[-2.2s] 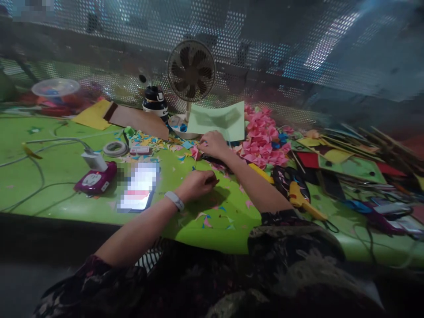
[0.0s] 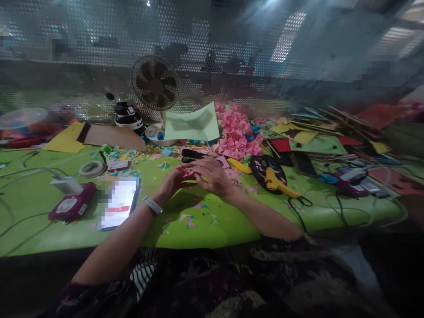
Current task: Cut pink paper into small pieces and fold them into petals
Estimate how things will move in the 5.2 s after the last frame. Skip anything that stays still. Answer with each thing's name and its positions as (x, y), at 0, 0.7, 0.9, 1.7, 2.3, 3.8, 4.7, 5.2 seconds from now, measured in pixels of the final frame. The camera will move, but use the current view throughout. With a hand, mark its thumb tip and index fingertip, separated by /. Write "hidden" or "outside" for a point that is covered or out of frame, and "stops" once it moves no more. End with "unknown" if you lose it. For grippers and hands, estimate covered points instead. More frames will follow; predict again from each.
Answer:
folded pink paper petal: (190, 173) (244, 68) hidden hidden hidden hidden hidden hidden
pink paper piece: hidden hidden hidden hidden (222, 159) (192, 171) stops
left hand: (187, 172)/(193, 165) (197, 175)/(201, 176) (200, 180)/(204, 179) (200, 180)/(200, 180) (198, 181)/(199, 180) (190, 166)/(195, 168) (197, 176)/(199, 173) (196, 175)/(199, 172)
right hand: (196, 174)/(190, 172) (250, 79)/(244, 83) (228, 123)/(227, 124) (226, 158)/(228, 156) (224, 162)/(224, 158) (196, 173)/(195, 173) (194, 172)/(202, 176) (197, 167)/(206, 172)

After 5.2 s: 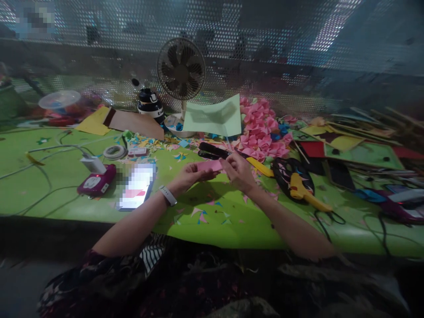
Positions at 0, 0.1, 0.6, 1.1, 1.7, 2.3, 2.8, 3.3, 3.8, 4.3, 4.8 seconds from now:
pink paper piece: (209, 166) (210, 167) (214, 166) (209, 162) (216, 161) (212, 157) (210, 165) stops
left hand: (214, 171)/(216, 168) (214, 172)/(216, 168) (214, 172)/(208, 165) (211, 167)/(203, 161) (210, 168)/(205, 155) (197, 150)/(200, 152) (208, 163)/(203, 167) (213, 170)/(213, 170) (214, 170)/(217, 170) stops
right hand: (216, 163)/(224, 169) (214, 164)/(224, 172) (211, 172)/(218, 177) (219, 169)/(225, 175) (221, 169)/(226, 172) (213, 167)/(216, 175) (221, 172)/(214, 163) (214, 167)/(216, 169) stops

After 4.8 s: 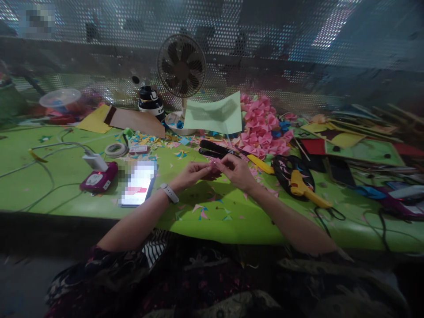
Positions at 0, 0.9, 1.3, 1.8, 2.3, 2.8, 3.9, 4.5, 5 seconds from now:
pink paper piece: (214, 163) (217, 170) (216, 168) (213, 179) stops
pink paper piece: hidden hidden hidden hidden hidden hidden (239, 161) (239, 163) (214, 166)
left hand: (216, 168)/(220, 170) (217, 175)/(214, 180) (216, 171)/(210, 175) (212, 177)/(200, 184) (212, 170)/(202, 178) (213, 169)/(203, 176) (212, 170)/(204, 177) (213, 170)/(204, 179) (212, 161)/(212, 159)
right hand: (214, 163)/(219, 167) (213, 168)/(218, 177) (222, 165)/(226, 175) (238, 169)/(241, 167) (245, 157)/(243, 157) (242, 160)/(237, 160) (237, 164)/(237, 160) (242, 159)/(239, 158) (217, 163)/(217, 161)

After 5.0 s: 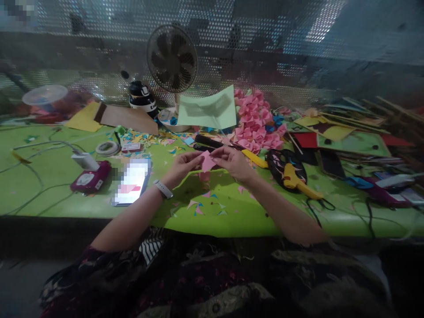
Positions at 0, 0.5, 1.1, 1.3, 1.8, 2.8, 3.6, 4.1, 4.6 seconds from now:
left hand: (205, 157)/(206, 155) (206, 161)/(206, 153) (209, 166)/(209, 152) (209, 165)/(209, 152) (208, 164)/(209, 152) (209, 165)/(208, 155) (208, 164)/(205, 154) stops
right hand: (211, 159)/(210, 157) (207, 165)/(204, 165) (207, 160)/(211, 163) (207, 160)/(211, 163) (208, 158)/(216, 160) (209, 162)/(215, 168) (207, 162)/(214, 167) (209, 163)/(211, 166) (211, 165)/(214, 168)

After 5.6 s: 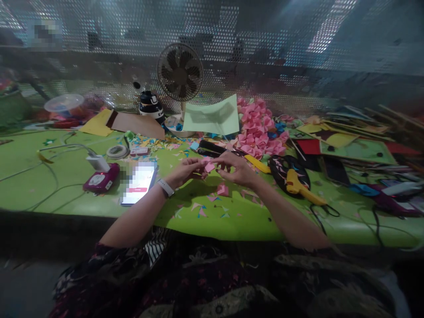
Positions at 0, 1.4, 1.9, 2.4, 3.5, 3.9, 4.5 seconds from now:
left hand: (209, 163)/(204, 168) (213, 171)/(216, 170) (213, 170)/(215, 172) (215, 172)/(213, 175) (213, 170)/(212, 173) (214, 167)/(211, 170) (210, 162)/(206, 165)
right hand: (217, 170)/(208, 164) (211, 165)/(214, 167) (212, 163)/(218, 165) (213, 166)/(217, 173) (213, 166)/(219, 173) (212, 165)/(217, 172) (234, 150)/(230, 154)

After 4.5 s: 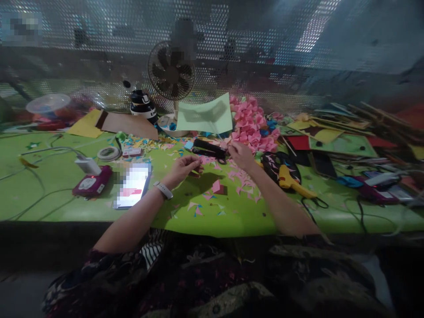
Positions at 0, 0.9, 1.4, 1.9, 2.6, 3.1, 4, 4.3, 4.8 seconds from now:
black scissors: (221, 154) (234, 151) (231, 135) (209, 148) (204, 147) (216, 145) (212, 152) (211, 153) (208, 154)
right hand: (228, 148)/(224, 153) (246, 147)/(241, 142) (246, 139)/(243, 135) (220, 151)/(215, 149) (213, 167)/(211, 149) (212, 158)/(217, 151) (209, 163)/(216, 152) (210, 163)/(216, 153) (208, 164)/(212, 159)

